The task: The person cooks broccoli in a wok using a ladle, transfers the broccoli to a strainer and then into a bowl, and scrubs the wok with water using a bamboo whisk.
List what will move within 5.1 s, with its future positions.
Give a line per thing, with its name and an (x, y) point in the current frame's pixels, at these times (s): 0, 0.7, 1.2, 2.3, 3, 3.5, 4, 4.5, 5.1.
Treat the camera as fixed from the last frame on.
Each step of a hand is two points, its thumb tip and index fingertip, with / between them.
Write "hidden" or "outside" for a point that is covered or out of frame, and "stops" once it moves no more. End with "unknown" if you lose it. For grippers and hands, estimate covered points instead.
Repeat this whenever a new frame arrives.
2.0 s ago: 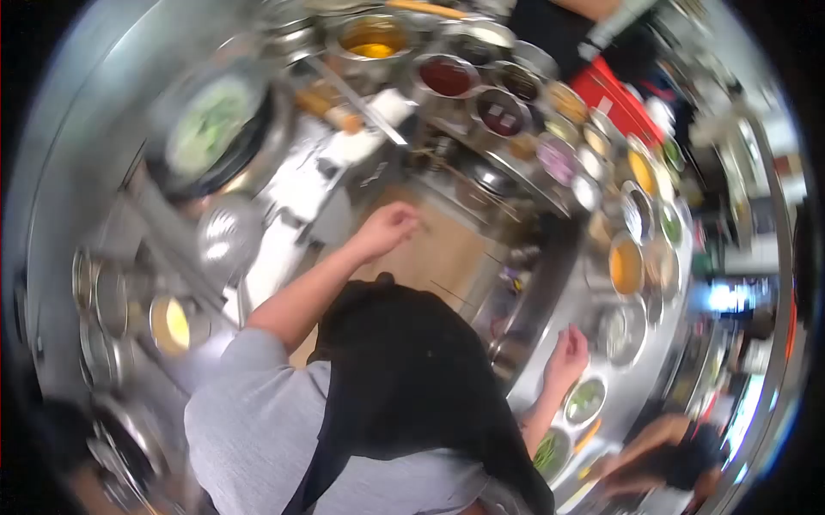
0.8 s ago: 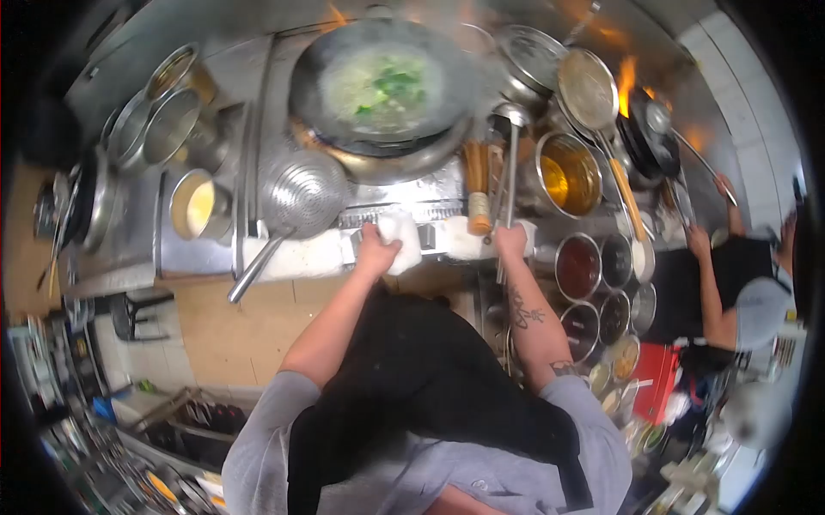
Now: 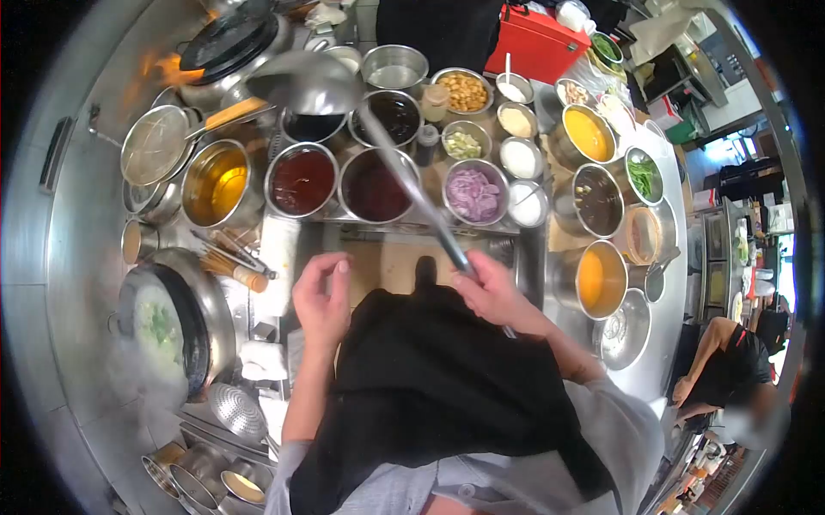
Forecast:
long steel ladle: (384, 148) (516, 118) (513, 111) (528, 111) (203, 421) (223, 447) (191, 429) (161, 343) (161, 353)
portion of golden fried pieces: hidden hidden (458, 87) (463, 69) (191, 341) (244, 390) (249, 408) (242, 421) (242, 420)
left hand: (342, 263)/(345, 259) (427, 201)/(430, 198) (422, 192)/(424, 190) (409, 212)/(411, 210) (267, 386)/(268, 381) (295, 473)/(290, 479) (298, 458)/(293, 458) (264, 460)/(257, 467) (224, 410)/(223, 407)
right hand: (455, 281)/(456, 273) (507, 154)/(513, 144) (507, 162)/(507, 159) (536, 170)/(524, 157) (291, 377)/(271, 357) (269, 406)/(252, 397) (241, 392)/(225, 381) (194, 318)/(180, 310) (190, 339)/(185, 335)

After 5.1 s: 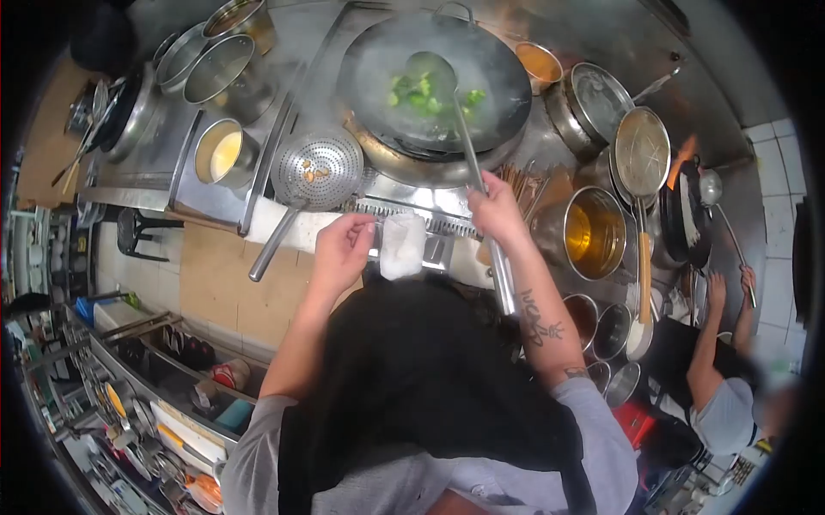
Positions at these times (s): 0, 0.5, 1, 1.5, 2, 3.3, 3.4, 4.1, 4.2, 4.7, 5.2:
long steel ladle: (468, 148) (462, 156) (458, 149) (508, 157) (477, 169) (524, 159) (519, 159) (504, 61) (521, 70) (510, 160) (492, 78)
left hand: (371, 228)/(374, 223) (347, 220)/(351, 220) (347, 211)/(351, 208) (349, 217)/(352, 213) (345, 219)/(348, 215) (370, 223)/(376, 220) (371, 225)/(376, 220) (347, 225)/(352, 221) (340, 226)/(344, 220) (371, 212)/(376, 209) (380, 226)/(385, 223)
right hand: (469, 192)/(469, 175) (459, 272)/(476, 244) (468, 229)/(473, 203) (514, 228)/(521, 204) (500, 226)/(493, 218) (522, 230)/(526, 205) (517, 228)/(520, 204) (506, 85)/(503, 86) (510, 103)/(510, 97) (515, 229)/(510, 208) (501, 105)/(491, 101)

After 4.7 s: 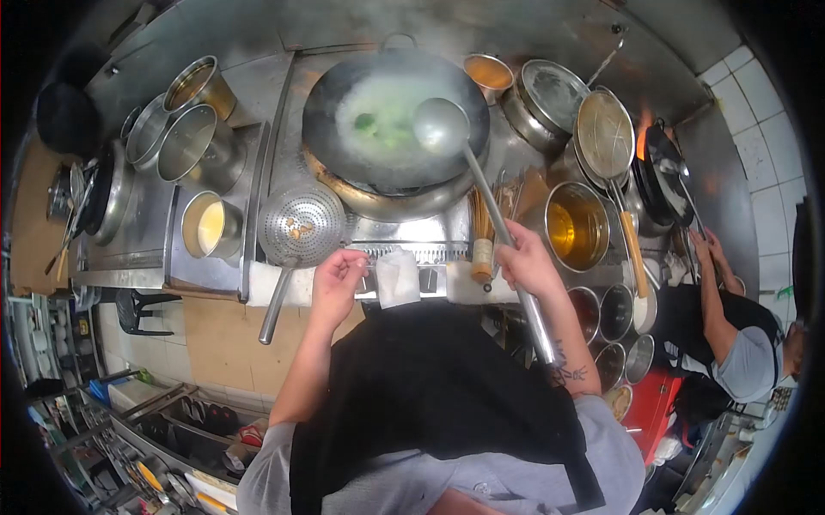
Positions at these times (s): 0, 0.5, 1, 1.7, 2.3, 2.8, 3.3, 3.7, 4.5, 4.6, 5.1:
long steel ladle: (480, 183) (447, 107) (484, 159) (441, 160) (453, 192) stops
left hand: (362, 262)/(366, 258) (373, 273)/(377, 269) (417, 275)/(420, 273) (429, 286)/(433, 286) (444, 295)/(442, 298) (472, 311)/(469, 315) (511, 318)/(508, 321) (538, 324)/(534, 327) (547, 326)/(543, 330) (546, 327)/(542, 331) (527, 319)/(522, 325)
right hand: (498, 248)/(490, 229) (460, 134)/(450, 132) (486, 206)/(499, 180) (465, 232)/(487, 201) (446, 303)/(444, 289) (481, 319)/(475, 307) (518, 327)/(512, 314) (552, 334)/(546, 322) (558, 337)/(552, 323) (558, 337)/(552, 323) (542, 334)/(537, 321)

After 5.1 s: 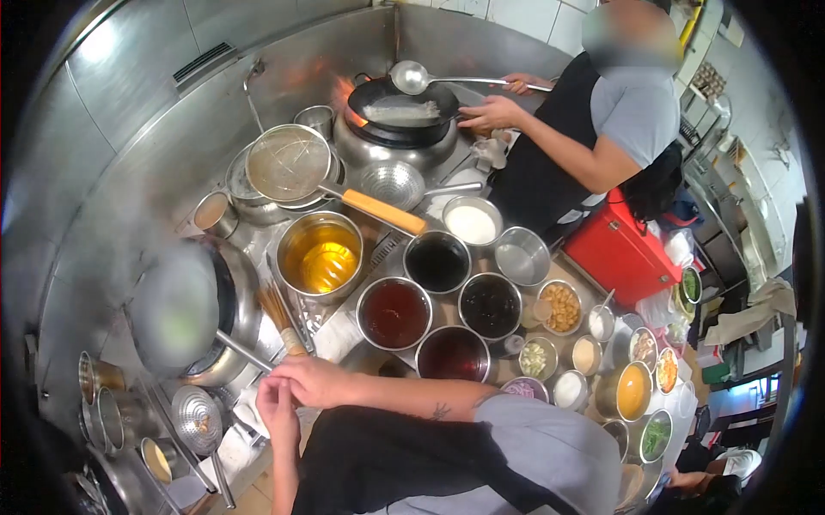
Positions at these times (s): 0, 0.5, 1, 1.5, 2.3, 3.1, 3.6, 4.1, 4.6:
long steel ladle: (239, 348) (239, 348) (239, 348) (239, 348) (239, 348) (239, 348) (239, 348) (210, 330) (236, 327)
left hand: (284, 379)/(287, 385) (244, 405)/(248, 412) (230, 425)/(230, 431) (228, 431)/(227, 436) (225, 439)/(223, 442) (216, 442)/(216, 446) (199, 452)/(200, 452) (208, 415)/(209, 416) (223, 396)/(224, 397)
right hand: (289, 383)/(276, 378) (249, 411)/(238, 405) (230, 437)/(218, 426) (231, 448)/(214, 430) (230, 452)/(211, 437) (219, 462)/(201, 446) (177, 416)/(170, 406) (192, 358)/(184, 353) (231, 348)/(220, 319)

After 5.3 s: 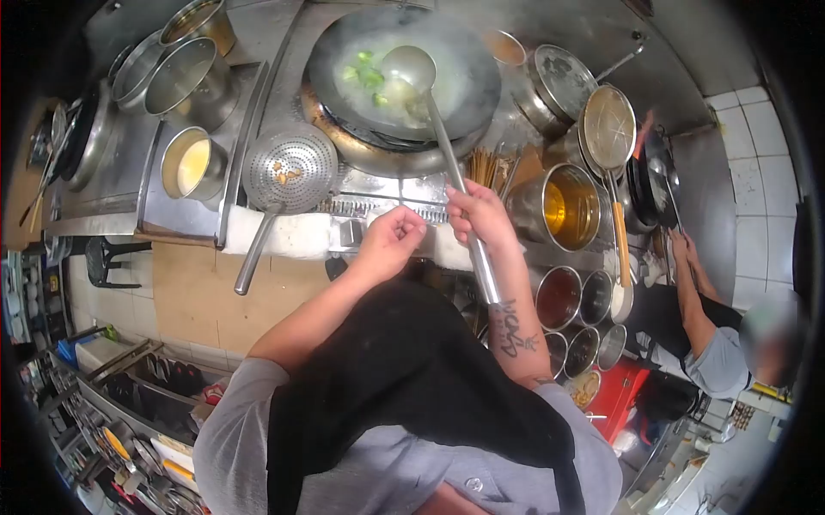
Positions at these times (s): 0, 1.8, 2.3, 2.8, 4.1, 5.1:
long steel ladle: (443, 142) (437, 140) (437, 140) (437, 140) (442, 142) (459, 120)
left hand: (423, 231)/(421, 231) (409, 202)/(406, 202) (426, 202)/(422, 202) unknown
right hand: (448, 192)/(446, 187) outside outside unknown

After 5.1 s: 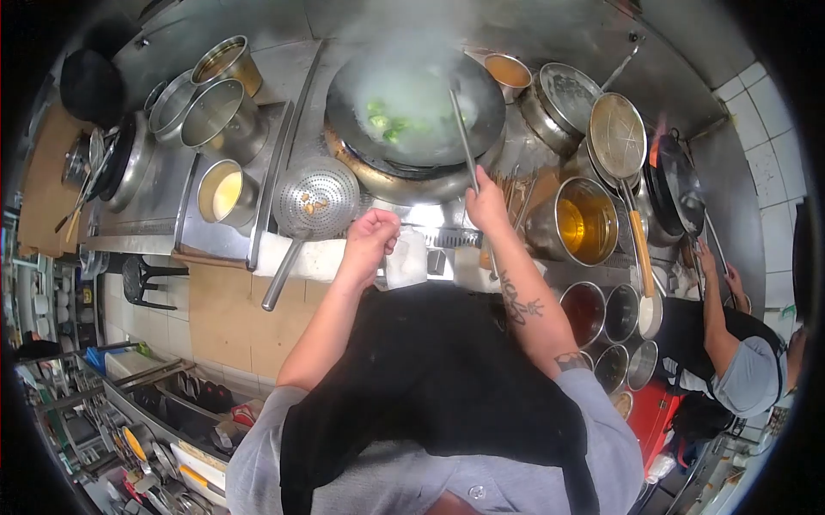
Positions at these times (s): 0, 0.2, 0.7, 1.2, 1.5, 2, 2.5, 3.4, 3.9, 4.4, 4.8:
long steel ladle: (465, 144) (447, 146) (447, 149) (449, 148) (447, 146) (457, 166) stops
left hand: (396, 224)/(395, 222) (402, 228)/(402, 227) (410, 227)/(410, 227) (402, 227)/(402, 228) (403, 227)/(403, 228) (411, 230)/(411, 229) (470, 336)/(466, 336) (473, 390)/(475, 389) (452, 377)/(455, 377) (452, 392)/(453, 387) (441, 375)/(441, 373)
right hand: (471, 191)/(480, 166) (465, 198)/(468, 168) (467, 206)/(469, 175) (465, 208)/(470, 175) (465, 207)/(470, 176) (472, 177)/(486, 161) (290, 357)/(286, 356) (364, 492)/(366, 492) (404, 499)/(406, 498) (304, 425)/(307, 418) (508, 408)/(500, 418)

